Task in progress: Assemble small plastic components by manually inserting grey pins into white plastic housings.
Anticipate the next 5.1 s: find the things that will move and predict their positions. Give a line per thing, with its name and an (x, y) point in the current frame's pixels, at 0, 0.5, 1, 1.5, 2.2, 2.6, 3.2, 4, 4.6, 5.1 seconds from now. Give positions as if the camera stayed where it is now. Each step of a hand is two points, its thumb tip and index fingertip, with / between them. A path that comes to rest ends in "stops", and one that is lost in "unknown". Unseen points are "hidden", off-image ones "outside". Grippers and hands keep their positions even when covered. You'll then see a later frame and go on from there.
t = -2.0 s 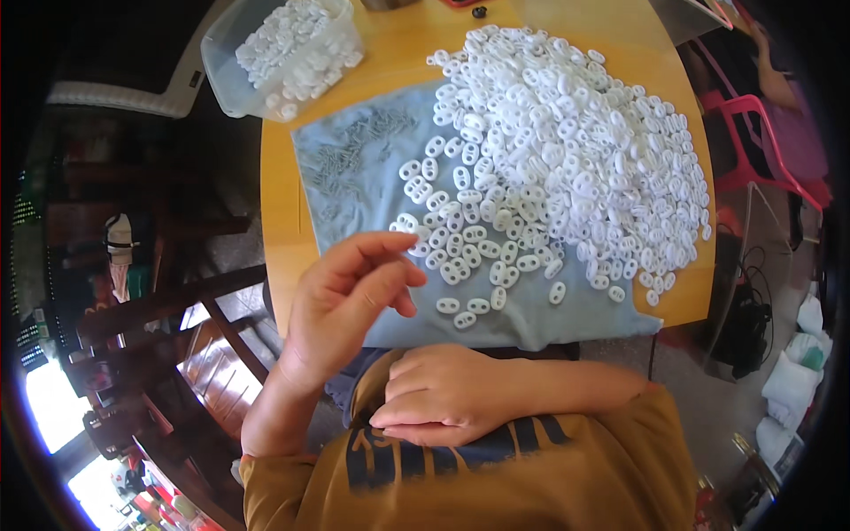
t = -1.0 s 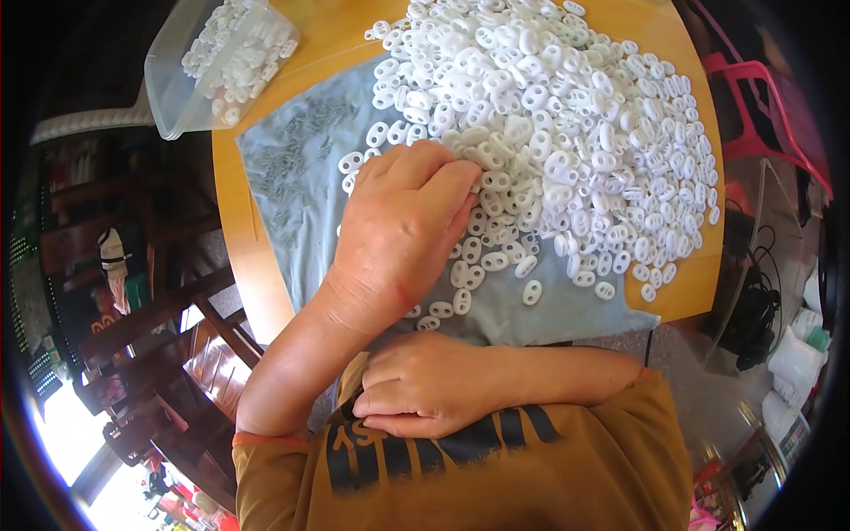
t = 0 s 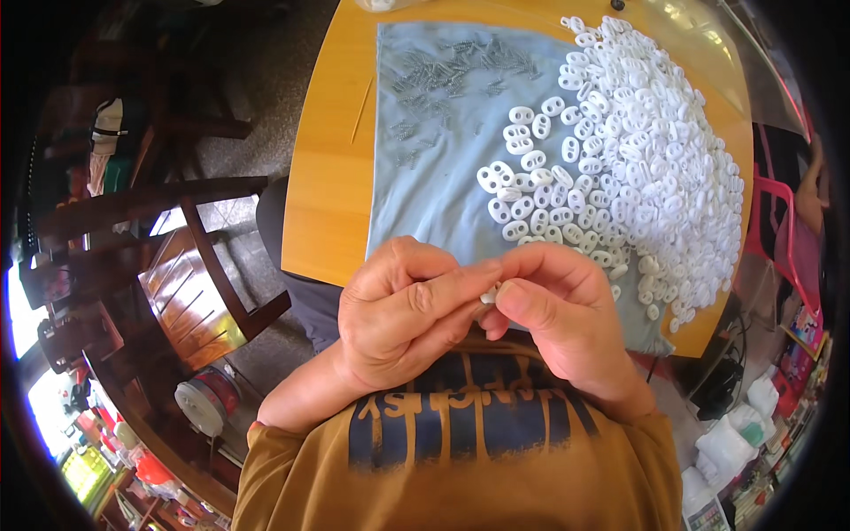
small white plastic insert: (487, 297) (465, 277) (399, 227) (411, 232) (456, 250) (493, 274) (487, 269) (489, 276) (446, 234) (408, 232)
grey metal spring pin: hidden hidden hidden hidden (512, 234) (513, 273) (504, 269) (500, 278) (462, 236) (421, 231)
left hand: (468, 297)/(495, 266) (452, 285)/(461, 264) (395, 233)/(401, 213) (405, 237)/(411, 218) (445, 267)/(454, 220) (479, 294)/(487, 247) (480, 292)/(486, 249) (474, 287)/(492, 251) (431, 251)/(442, 211) (392, 246)/(403, 210)
right hand: (512, 287)/(485, 277) (480, 286)/(469, 278) (516, 140)/(517, 126) (494, 126)/(498, 126) (527, 236)/(533, 221) (532, 275)/(539, 263) (526, 278)/(534, 267) (514, 283)/(520, 278) (525, 254)/(532, 234) (527, 297)/(525, 294)

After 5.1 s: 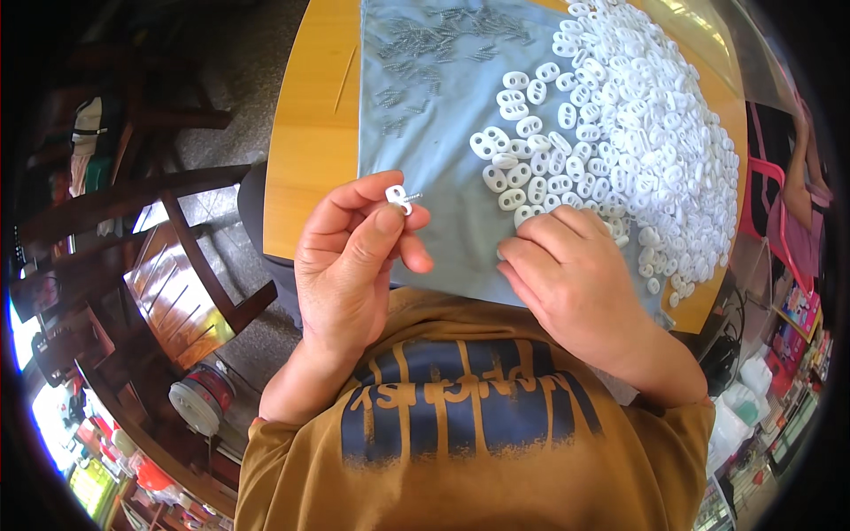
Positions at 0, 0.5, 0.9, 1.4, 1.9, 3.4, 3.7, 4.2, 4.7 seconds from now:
small white plastic insert: (398, 199) (417, 218) (475, 244) (488, 239) (486, 241) (510, 269) (504, 262) (540, 234) (555, 251)
grey metal spring pin: (413, 198) (433, 217) (495, 248) (509, 241) hidden hidden hidden hidden hidden
white oval two-hole housing: (519, 243) (529, 235) (540, 226) (528, 235) (505, 242) (517, 259) (507, 259) (539, 227) (558, 238)
left hand: (383, 215)/(392, 176) (400, 231)/(410, 192) (456, 261)/(472, 219) (472, 254)/(485, 216) (475, 259)/(483, 218) (482, 291)/(491, 241) (478, 282)/(474, 246) (506, 248)/(503, 198) (528, 274)/(528, 212)
right hand: (527, 269)/(525, 265) (526, 255)/(529, 256) (562, 213)/(540, 187) (557, 228)/(537, 200) (529, 238)/(514, 218) (517, 282)/(507, 218) (518, 279)/(505, 228) (550, 255)/(553, 185) (556, 269)/(569, 205)

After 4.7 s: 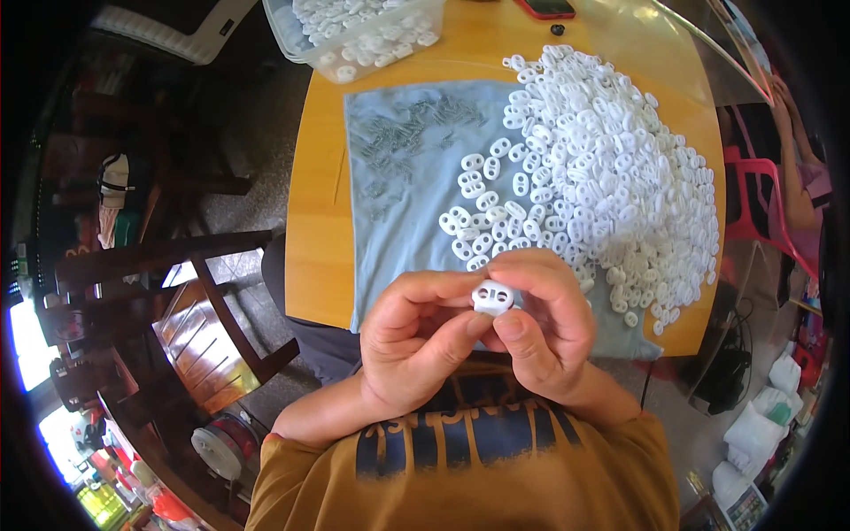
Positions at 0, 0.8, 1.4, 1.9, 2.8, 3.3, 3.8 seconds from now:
left hand: (473, 326)/(468, 279) (317, 43)/(313, 29) (439, 321)/(451, 305) (502, 333)/(529, 314) (581, 279)/(586, 262) (575, 286)/(585, 268) (573, 290)/(586, 276)
right hand: (494, 320)/(497, 270) (510, 307)/(511, 272) (482, 521)/(456, 519) (487, 512)/(469, 504) (727, 478)/(720, 478) (739, 475)/(734, 481) (743, 486)/(741, 492)

